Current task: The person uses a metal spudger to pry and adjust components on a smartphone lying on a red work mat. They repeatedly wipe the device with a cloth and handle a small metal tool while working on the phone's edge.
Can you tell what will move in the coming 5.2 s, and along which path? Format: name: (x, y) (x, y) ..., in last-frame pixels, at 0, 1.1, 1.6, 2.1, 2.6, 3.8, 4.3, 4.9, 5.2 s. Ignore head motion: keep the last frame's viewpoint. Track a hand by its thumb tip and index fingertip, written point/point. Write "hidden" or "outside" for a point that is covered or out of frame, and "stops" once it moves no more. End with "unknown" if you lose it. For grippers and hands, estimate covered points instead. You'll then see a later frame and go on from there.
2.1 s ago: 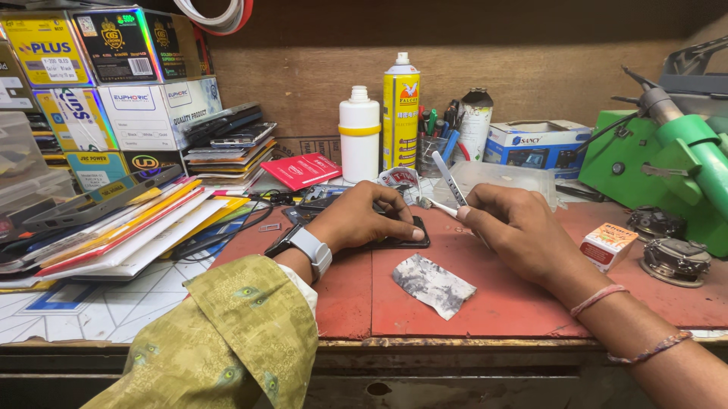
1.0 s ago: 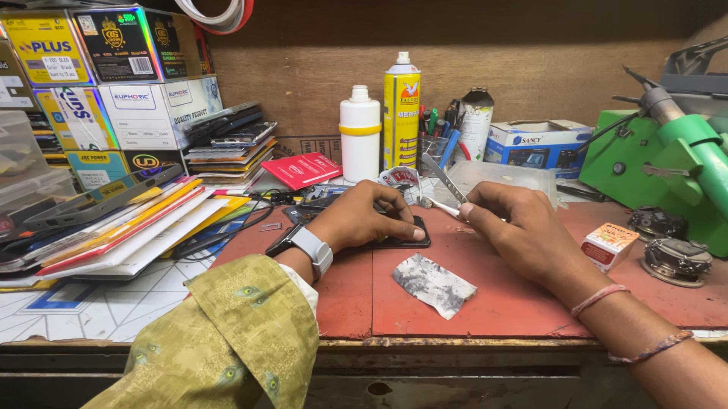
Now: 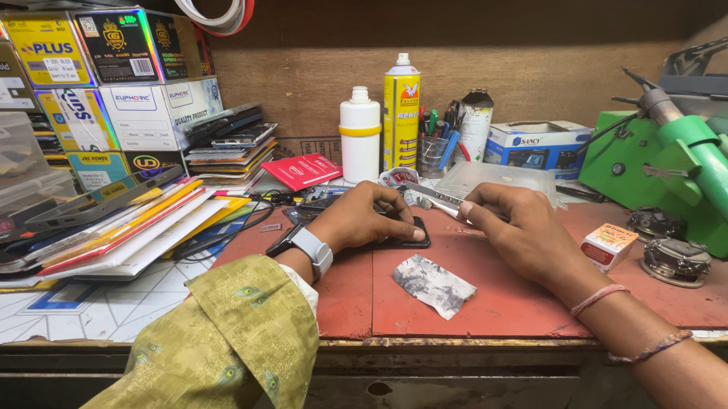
metal tweezers: (444, 198) (449, 192) (467, 190) (485, 182) (526, 183) (562, 196) (571, 199) (558, 198) (555, 194)
left hand: (422, 237)/(408, 231) (421, 233)/(408, 227) (429, 235)/(415, 227) (434, 230)/(420, 223) (445, 236)/(429, 228) (474, 241)/(455, 232) (472, 243)/(453, 234) stops
right hand: (469, 208)/(472, 217) (464, 200)/(468, 197) (475, 197)/(485, 191) (498, 174)/(507, 177) (532, 167)/(531, 157) (562, 184)/(568, 135) (574, 190)/(561, 136) (567, 198)/(560, 135) (564, 202)/(557, 135)

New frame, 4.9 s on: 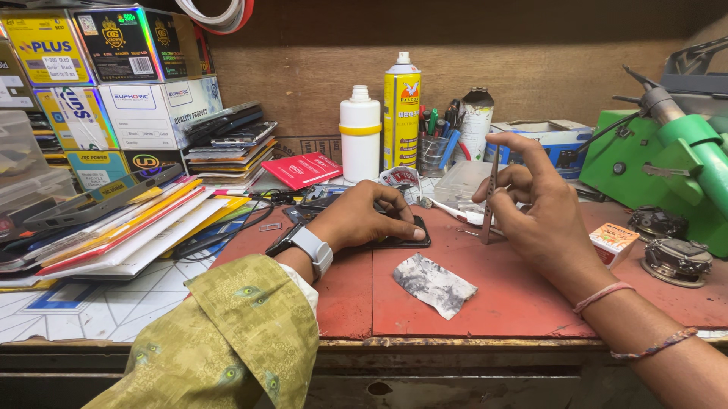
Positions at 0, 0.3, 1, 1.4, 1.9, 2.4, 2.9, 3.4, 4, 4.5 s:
right hand: (500, 193)/(494, 138) (496, 197)/(491, 138) (487, 193)/(487, 137) (484, 196)/(487, 137) (485, 197)/(491, 136) (490, 198)/(496, 134) (492, 198)/(499, 135) (484, 189)/(499, 133) (481, 203)/(488, 137) (481, 199)/(494, 134)

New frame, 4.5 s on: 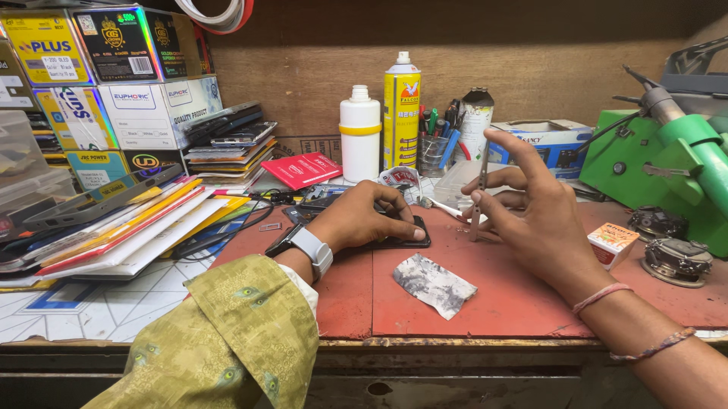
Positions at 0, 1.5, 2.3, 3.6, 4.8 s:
metal tweezers: (480, 189) (475, 190) (457, 219) (471, 231) (473, 230)
right hand: (477, 197)/(489, 134) (470, 219)/(483, 127) (484, 208)/(467, 220) (447, 234)/(480, 244) (439, 237)/(474, 242)

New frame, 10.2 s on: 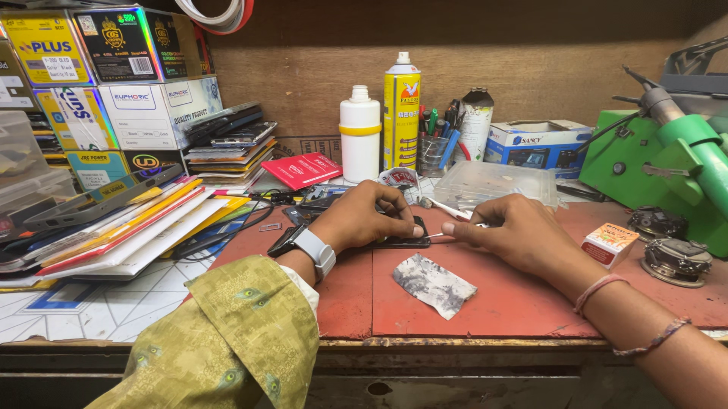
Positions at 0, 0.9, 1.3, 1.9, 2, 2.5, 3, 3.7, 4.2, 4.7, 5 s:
metal tweezers: (475, 226) (480, 226) (476, 223) (472, 237) (465, 243) (471, 247) (466, 253) (459, 262) stops
stained white cloth: (435, 285) (435, 285) (435, 285) (435, 285) (435, 285) (433, 284) (439, 275) (468, 235) (494, 219) (495, 223) (472, 255)
left hand: (415, 232)/(402, 225) (423, 235)/(404, 228) (424, 235)/(404, 228) (424, 236)/(405, 228) (423, 236)/(404, 229) (424, 234)/(407, 228) (425, 236)/(408, 227) stops
right hand: (445, 229)/(473, 244) (443, 231)/(475, 250) (443, 236)/(479, 252) (442, 250)/(471, 249) (446, 253)/(464, 242) (443, 272)/(454, 266) (445, 258)/(450, 259) (455, 237)/(457, 223) (471, 223)/(482, 228) (469, 226)/(497, 233) (468, 227)/(474, 231)

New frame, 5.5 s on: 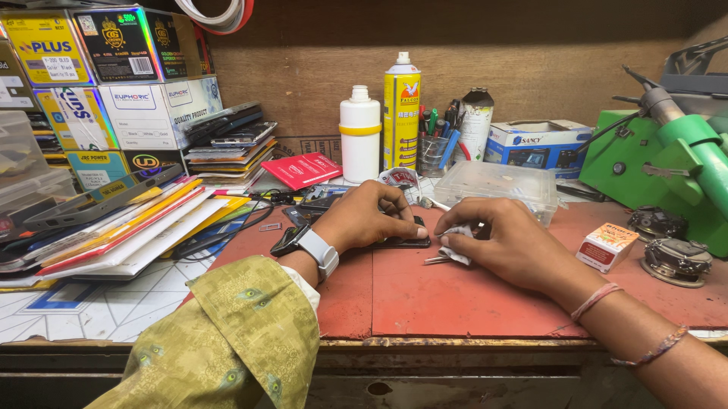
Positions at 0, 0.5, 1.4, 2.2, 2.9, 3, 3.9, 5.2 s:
right hand: (450, 242)/(444, 233) (444, 243)/(436, 237) (445, 246)/(440, 244) (456, 230)/(446, 226) (437, 252)/(441, 242) (437, 252)/(442, 245) (428, 251)/(438, 240) (434, 244)/(449, 237)

